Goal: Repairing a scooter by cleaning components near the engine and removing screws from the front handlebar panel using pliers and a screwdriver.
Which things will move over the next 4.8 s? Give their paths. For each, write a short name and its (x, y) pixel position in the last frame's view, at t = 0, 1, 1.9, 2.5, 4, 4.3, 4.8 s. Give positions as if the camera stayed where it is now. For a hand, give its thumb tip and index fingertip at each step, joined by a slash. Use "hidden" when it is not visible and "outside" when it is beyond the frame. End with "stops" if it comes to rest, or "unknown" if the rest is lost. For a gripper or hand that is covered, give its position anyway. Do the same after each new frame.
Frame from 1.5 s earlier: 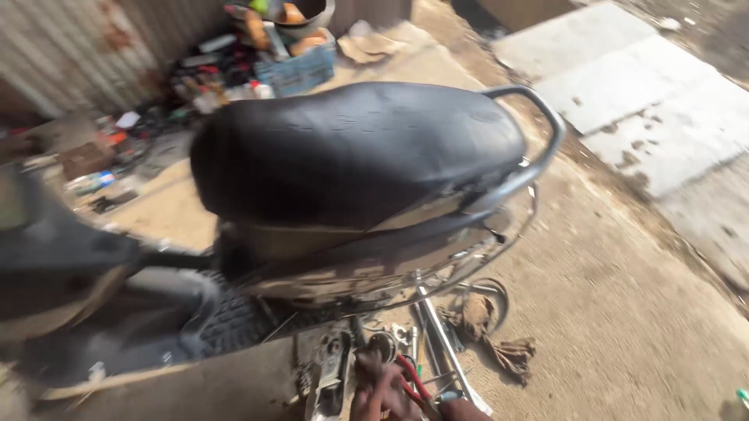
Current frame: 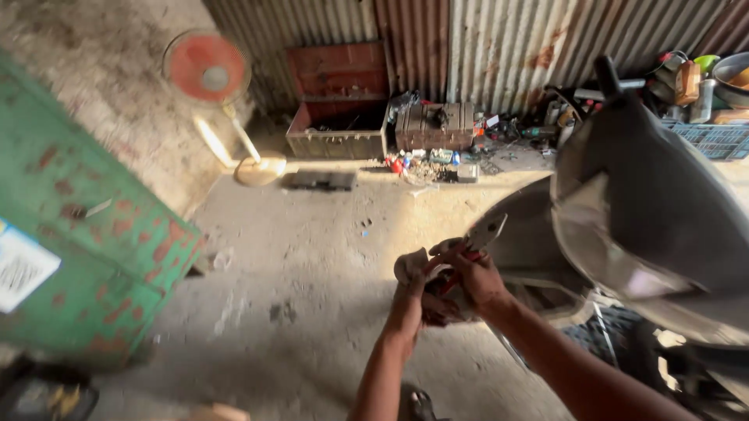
red-handled pliers: (477, 248) (404, 142) (547, 99) (666, 97) outside outside outside
dirty cloth rag: (421, 281) (393, 100) (555, 67) (683, 66) outside outside outside
left hand: (414, 266)/(435, 266) (390, 102)/(396, 98) (566, 59)/(567, 68) (701, 62)/(702, 72) outside outside outside
right hand: (449, 251)/(443, 252) (392, 107)/(383, 118) (556, 60)/(543, 68) (695, 60)/(679, 64) outside outside outside

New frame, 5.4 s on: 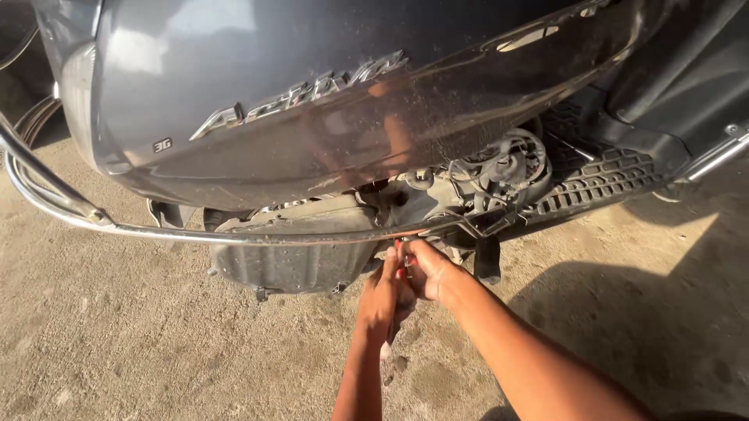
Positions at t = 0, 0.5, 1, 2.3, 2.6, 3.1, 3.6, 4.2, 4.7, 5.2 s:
red-handled pliers: (404, 257) (408, 249) (413, 240) (448, 356) stops
dirty cloth rag: (396, 322) (432, 300) (422, 291) hidden hidden (419, 268) (399, 278) (374, 291) (362, 284) (368, 285)
left hand: (389, 253)/(399, 265) (380, 258)/(413, 239) (392, 247)/(405, 247) (393, 242)/(390, 247) (396, 238)/(391, 245) (392, 232)/(398, 241) (397, 237)/(394, 244) stops
right hand: (398, 245)/(398, 250) (386, 260)/(412, 232) (390, 265)/(395, 256) (442, 256)/(420, 225) (442, 258)/(420, 224) (439, 260)/(417, 230) (440, 266)/(417, 229) (443, 249)/(407, 214) (436, 269)/(420, 217) (433, 274)/(416, 219)

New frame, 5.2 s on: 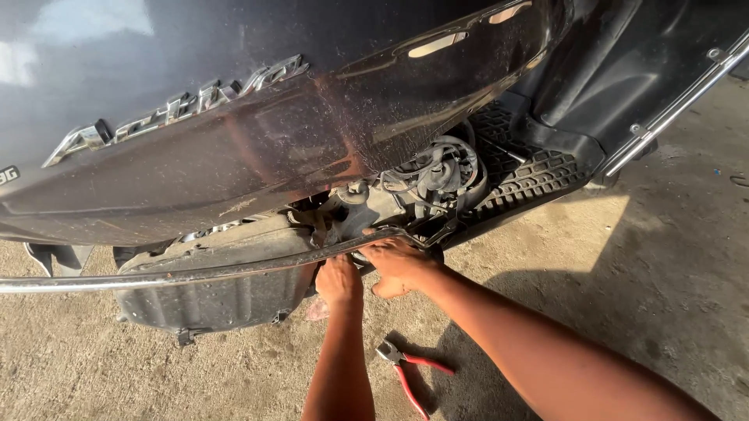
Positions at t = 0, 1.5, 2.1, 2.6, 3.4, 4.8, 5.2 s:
dirty cloth rag: (317, 309) hidden hidden hidden (341, 348) (400, 273) (397, 275)
oil dipstick: hidden (307, 329) (301, 335) (294, 337) (290, 342) hidden hidden
left hand: (341, 253)/(342, 267) (287, 353)/(300, 352) (284, 358)/(296, 358) (279, 359)/(287, 358) (286, 368)/(304, 361) (339, 254)/(343, 265) (346, 261)/(349, 265)
right hand: (380, 291)/(359, 236) (350, 290)/(323, 287) (349, 292)/(326, 290) (324, 310)/(326, 285) (352, 324)/(345, 330) (387, 286)/(394, 278) (386, 286)/(393, 284)

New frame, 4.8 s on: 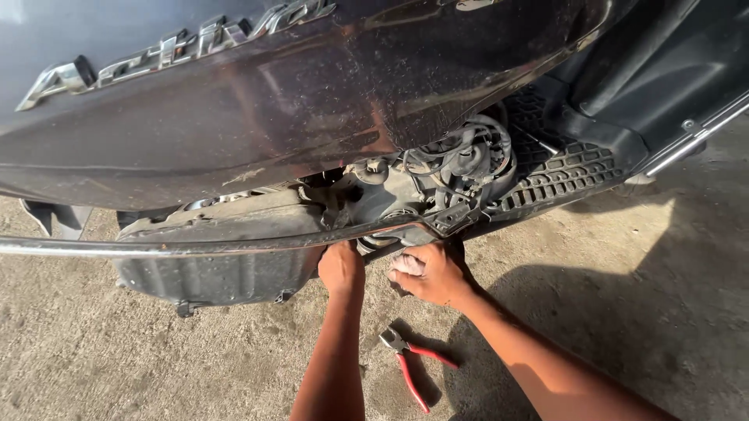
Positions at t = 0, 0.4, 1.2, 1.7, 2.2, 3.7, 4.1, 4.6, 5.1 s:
dirty cloth rag: (407, 265) (403, 268) (395, 275) (385, 282) (304, 392) (294, 404) (292, 407) (299, 400) (295, 406)
oil dipstick: hidden hidden (286, 325) (250, 366) (226, 379) (195, 406) (186, 417) (198, 404) (204, 401)
left hand: (344, 239)/(347, 250) (351, 246)/(353, 251) (277, 334)/(281, 329) (227, 378)/(243, 383) (191, 404)/(214, 391) (173, 420)/(190, 411) outside outside/(190, 399) (192, 416)/(200, 394)
right hand: (392, 278)/(400, 269) (391, 278)/(399, 277) (382, 281)/(389, 270) (366, 276)/(385, 259) (273, 378)/(249, 347) (276, 384)/(249, 348) (270, 388)/(248, 350) (277, 381)/(266, 337) (277, 401)/(260, 349)

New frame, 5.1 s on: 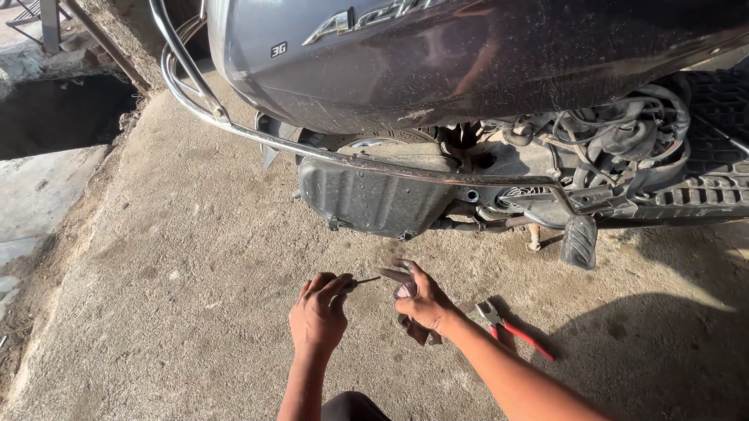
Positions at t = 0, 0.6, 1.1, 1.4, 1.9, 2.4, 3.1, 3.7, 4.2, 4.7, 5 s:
dirty cloth rag: (412, 316) (410, 319) (419, 312) (419, 307) (418, 307) (454, 313) (567, 217) (559, 234) (561, 235) (559, 241) (555, 243)
oil dipstick: (352, 283) (357, 282) (355, 281) (352, 287) (357, 288) (426, 282) (455, 213) hidden hidden hidden hidden
left hand: (343, 290)/(350, 277) (348, 290)/(356, 277) (344, 289)/(351, 277) (342, 296)/(348, 282) (345, 298)/(352, 283) (421, 286)/(433, 277) (458, 228)/(451, 210) (480, 205)/(478, 208) (476, 210)/(474, 207) (473, 209)/(470, 208) (469, 201)/(468, 204)
right hand: (400, 305)/(391, 265) (398, 312)/(388, 266) (414, 289)/(401, 261) (415, 281)/(400, 254) (408, 269)/(408, 259) (454, 305)/(436, 276) (554, 217)/(549, 211) (552, 239)/(540, 229) (552, 239)/(542, 227) (554, 245)/(542, 233) (551, 246)/(538, 233)

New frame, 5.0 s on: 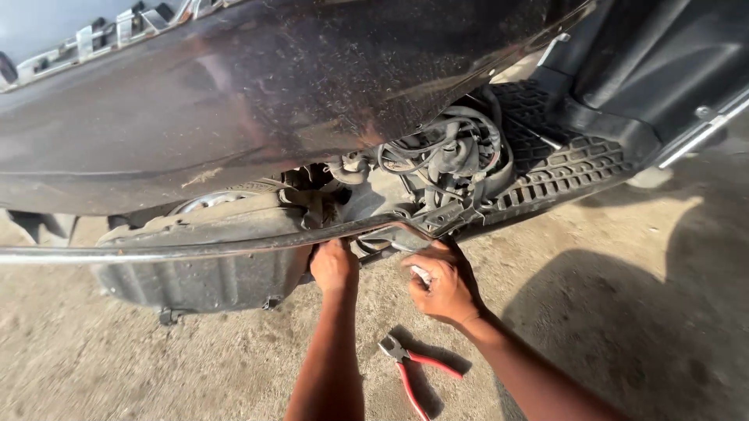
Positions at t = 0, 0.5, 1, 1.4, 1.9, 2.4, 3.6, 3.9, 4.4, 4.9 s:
dirty cloth rag: (420, 275) (433, 290) (365, 378) (346, 379) (350, 377) (361, 348) (389, 403) (388, 398) (379, 382) (386, 386)
oil dipstick: hidden (291, 338) (307, 363) (322, 372) (315, 366) (289, 369) (339, 240) (342, 236) (339, 234) (337, 232)
left hand: (336, 244)/(337, 246) (275, 341)/(272, 351) (289, 364)/(299, 363) (310, 368)/(315, 366) (309, 363)/(308, 363) (271, 361)/(275, 363) (348, 242)/(343, 244) (348, 238)/(344, 241) stops
right hand: (417, 279)/(403, 268) (416, 278)/(409, 267) (362, 343)/(351, 310) (341, 367)/(339, 363) (352, 369)/(341, 349) (377, 315)/(358, 310) (388, 367)/(391, 366) (394, 378)/(396, 367) (387, 382)/(391, 376) (396, 386)/(393, 375)

